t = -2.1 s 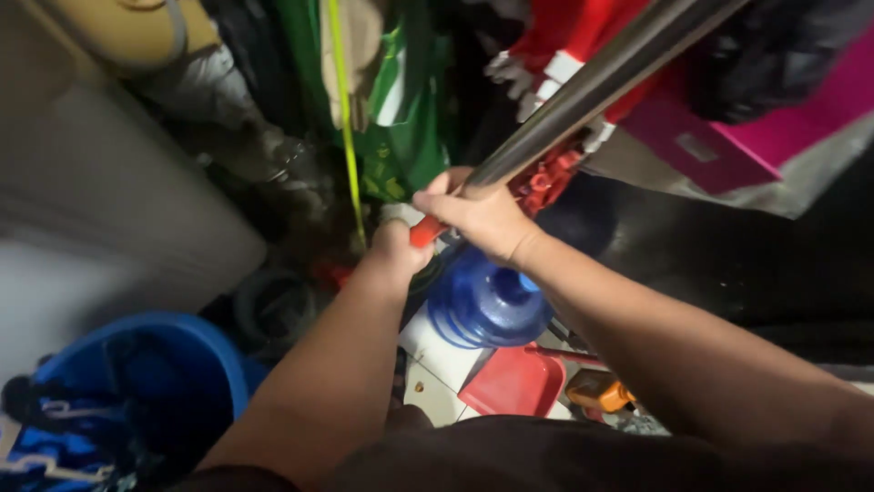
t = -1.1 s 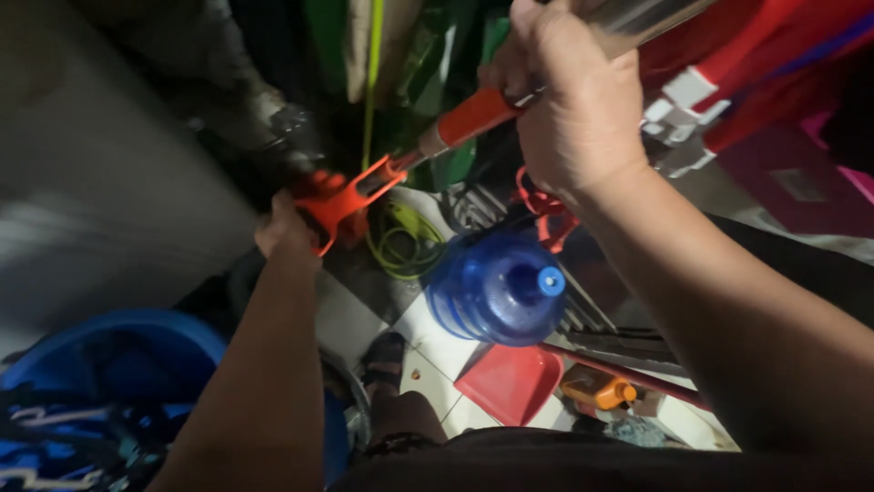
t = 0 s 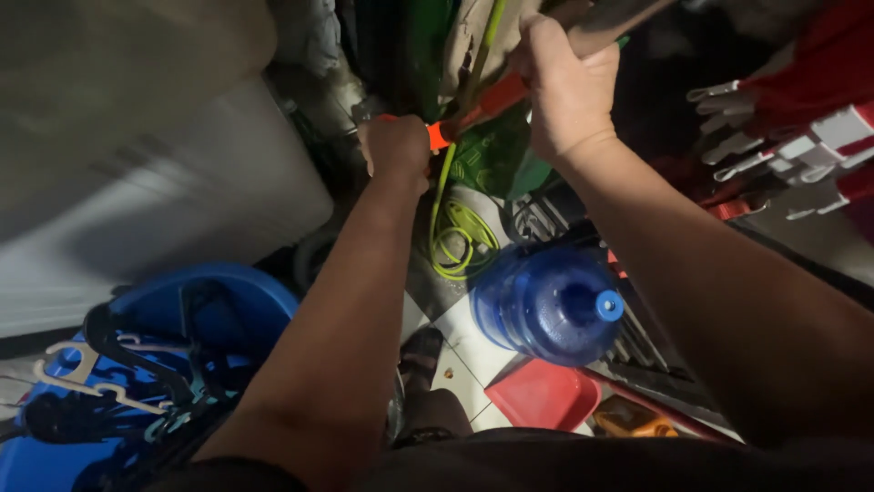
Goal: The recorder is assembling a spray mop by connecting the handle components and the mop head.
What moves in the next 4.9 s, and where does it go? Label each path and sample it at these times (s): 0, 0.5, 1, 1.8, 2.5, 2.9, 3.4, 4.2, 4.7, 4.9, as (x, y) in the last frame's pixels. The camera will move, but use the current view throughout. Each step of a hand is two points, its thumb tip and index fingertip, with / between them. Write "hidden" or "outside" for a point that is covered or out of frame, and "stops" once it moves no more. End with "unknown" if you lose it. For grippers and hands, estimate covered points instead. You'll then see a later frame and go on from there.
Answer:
orange mop with steel handle: (501, 96) (506, 93) (530, 97) (624, 257) outside outside outside outside outside outside
left hand: (411, 124)/(399, 124) (419, 131)/(397, 131) (391, 177)/(383, 177) (473, 286)/(434, 261) outside/(664, 469) outside outside outside outside outside
right hand: (528, 19)/(532, 34) (532, 18)/(535, 33) (578, 5)/(584, 37) (815, 253)/(840, 305) outside outside outside unknown

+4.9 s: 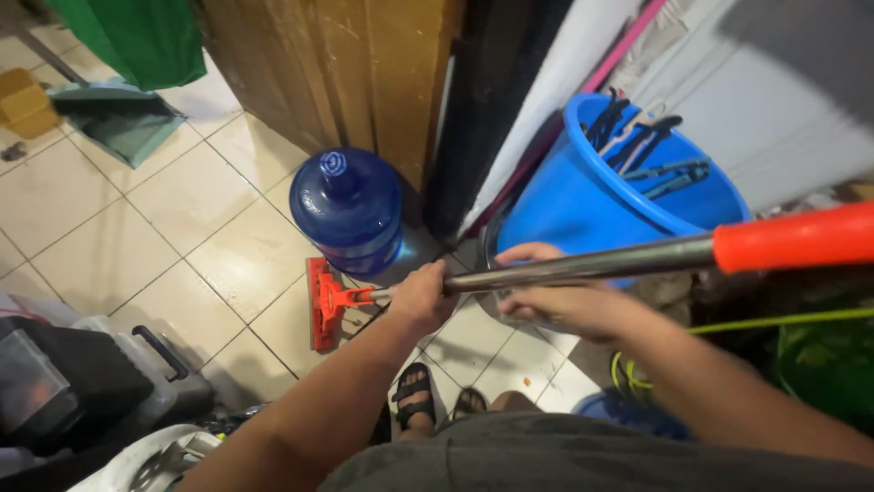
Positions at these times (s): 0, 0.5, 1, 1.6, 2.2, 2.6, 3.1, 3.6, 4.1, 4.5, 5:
orange mop with steel handle: (430, 287) (437, 274) (445, 317) (336, 289) (414, 304) (280, 245) (370, 282) (236, 207) (290, 265) (248, 255) (252, 317)
left hand: (454, 294)/(443, 279) (448, 279)/(452, 266) (467, 335)/(461, 318) (414, 336)/(401, 293) (451, 367)/(451, 335) (390, 375)/(380, 356) (392, 385)/(383, 368) (361, 405)/(356, 401) (362, 408)/(355, 400) (366, 417)/(364, 408) (354, 395)/(334, 368)
right hand: (515, 296)/(503, 264) outside/(714, 123) (745, 396)/(713, 371) (468, 331)/(478, 331) (627, 377)/(602, 364) (398, 286)/(422, 297) (559, 367)/(556, 365) (334, 253)/(346, 264) (436, 323)/(450, 336) (380, 314)/(400, 321) (433, 376)/(436, 367)

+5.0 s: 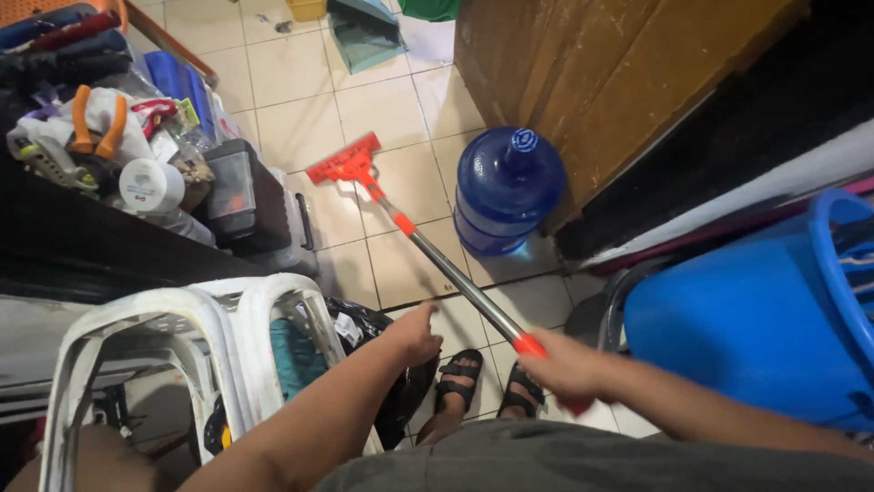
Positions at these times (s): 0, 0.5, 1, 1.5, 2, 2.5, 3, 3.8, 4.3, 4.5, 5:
orange mop with steel handle: (407, 227) (429, 263) (443, 247) (406, 208) (381, 190) (353, 170) (353, 176) (349, 180) (346, 183) (349, 189) (398, 229)
left hand: (439, 338)/(433, 307) (480, 334)/(497, 301) (504, 317)/(508, 303) (480, 276)/(474, 254) (433, 255)/(435, 236) (391, 241)/(399, 219) (391, 257)/(399, 237) (381, 258)/(391, 238) (382, 257)/(389, 236) (385, 263)/(391, 243) (465, 307)/(467, 288)
right hand: (524, 365)/(527, 360) (588, 415)/(587, 400) (596, 388)/(587, 376) (530, 305)/(530, 301) (474, 277)/(476, 280) (422, 262)/(425, 269) (422, 279)/(426, 281) (406, 281)/(413, 289) (408, 281)/(414, 280) (411, 291)/(416, 294) (515, 345)/(518, 341)

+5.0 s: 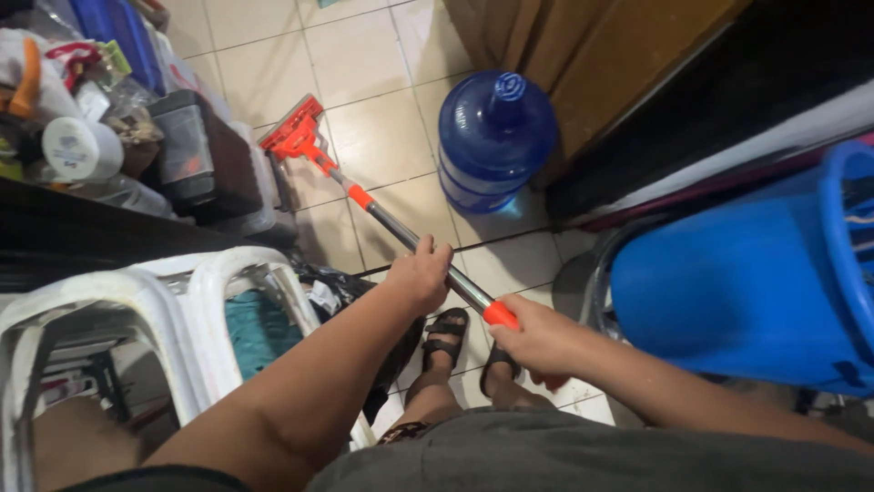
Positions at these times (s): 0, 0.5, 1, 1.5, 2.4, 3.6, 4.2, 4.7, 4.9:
orange mop with steel handle: (362, 198) (401, 215) (418, 226) (467, 291) (509, 299) (509, 246) (427, 172) (402, 166) (412, 175)
left hand: (441, 280)/(444, 259) (494, 311)/(485, 283) (494, 324)/(494, 297) (587, 403)/(573, 370) (654, 436)/(645, 403) (575, 343)/(581, 316) (487, 254)/(488, 239) (474, 253)/(476, 232) (489, 263)/(487, 238)
right hand: (489, 329)/(494, 322) (550, 369)/(550, 358) (561, 385)/(557, 368) (668, 483)/(648, 432) outside/(720, 481) (681, 434)/(657, 394) (566, 309)/(559, 298) (553, 307)/(545, 298) (568, 316)/(561, 312)

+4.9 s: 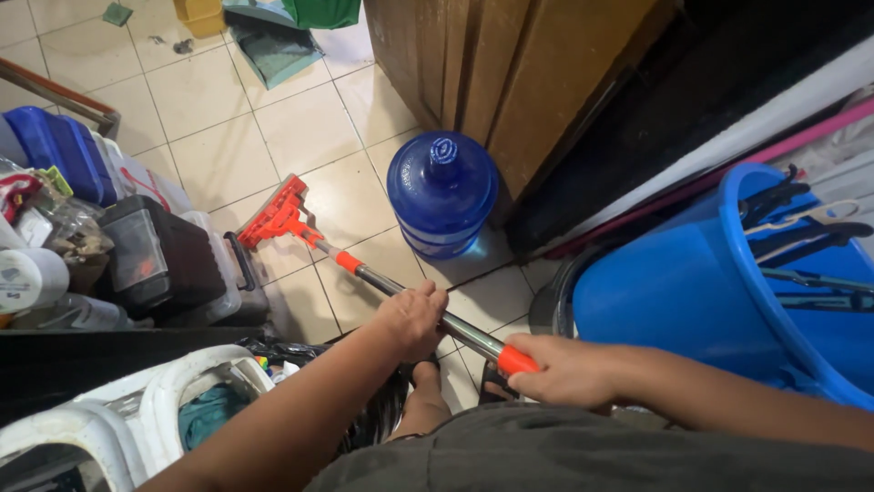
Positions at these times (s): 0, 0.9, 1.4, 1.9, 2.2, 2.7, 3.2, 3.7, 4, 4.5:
orange mop with steel handle: (351, 264) (234, 196) (217, 195) (233, 213) (215, 194) (226, 178) (193, 125) (224, 100) (191, 51) outside
left hand: (440, 330)/(436, 306) (311, 265)/(312, 250) (294, 265)/(301, 252) (335, 270)/(334, 253) (306, 254)/(311, 237) (320, 239)/(321, 220) (294, 190)/(287, 173) (343, 142)/(336, 129) (292, 102)/(285, 96) outside
right hand: (509, 384)/(505, 378) (331, 294)/(338, 295) (312, 298)/(323, 297) (364, 298)/(368, 298) (326, 279)/(330, 282) (343, 255)/(338, 258) (297, 185)/(313, 195) (385, 95)/(388, 100) outside outside

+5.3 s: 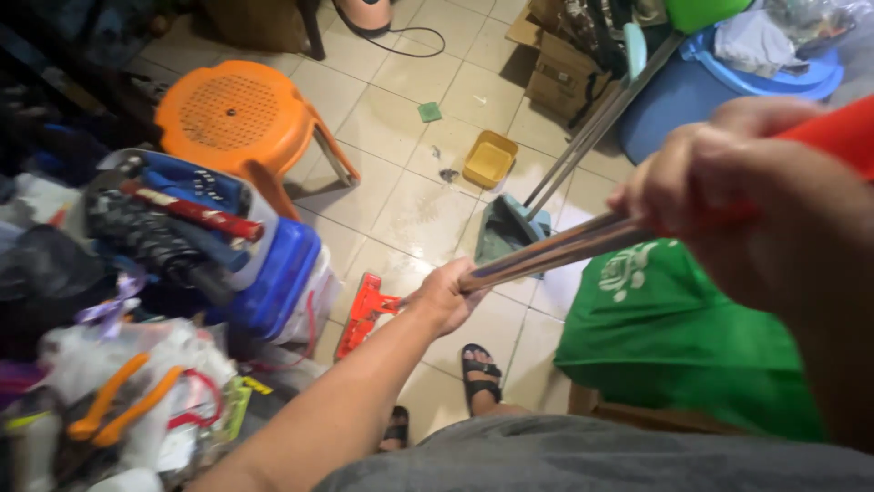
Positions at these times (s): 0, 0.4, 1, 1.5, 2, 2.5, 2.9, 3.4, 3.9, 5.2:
orange mop with steel handle: (445, 290) (508, 204) (497, 208) (483, 230) (474, 255) (499, 233) (479, 214) (512, 260) (494, 220) (375, 33)
left hand: (490, 289)/(481, 284) (522, 225)/(514, 219) (522, 233)/(507, 226) (519, 246)/(506, 238) (507, 270)/(495, 256) (523, 255)/(518, 246) (501, 242)/(491, 223) (546, 280)/(537, 262) (517, 240)/(511, 225) (398, 73)/(395, 60)
right hand: (715, 142)/(727, 188) (832, 43)/(822, 83) (756, 52)/(763, 91) (612, 175)/(622, 174) (530, 230)/(525, 238) (577, 199)/(566, 209) (535, 214)/(539, 220) (603, 252)/(597, 260) (579, 209)/(566, 208) outside

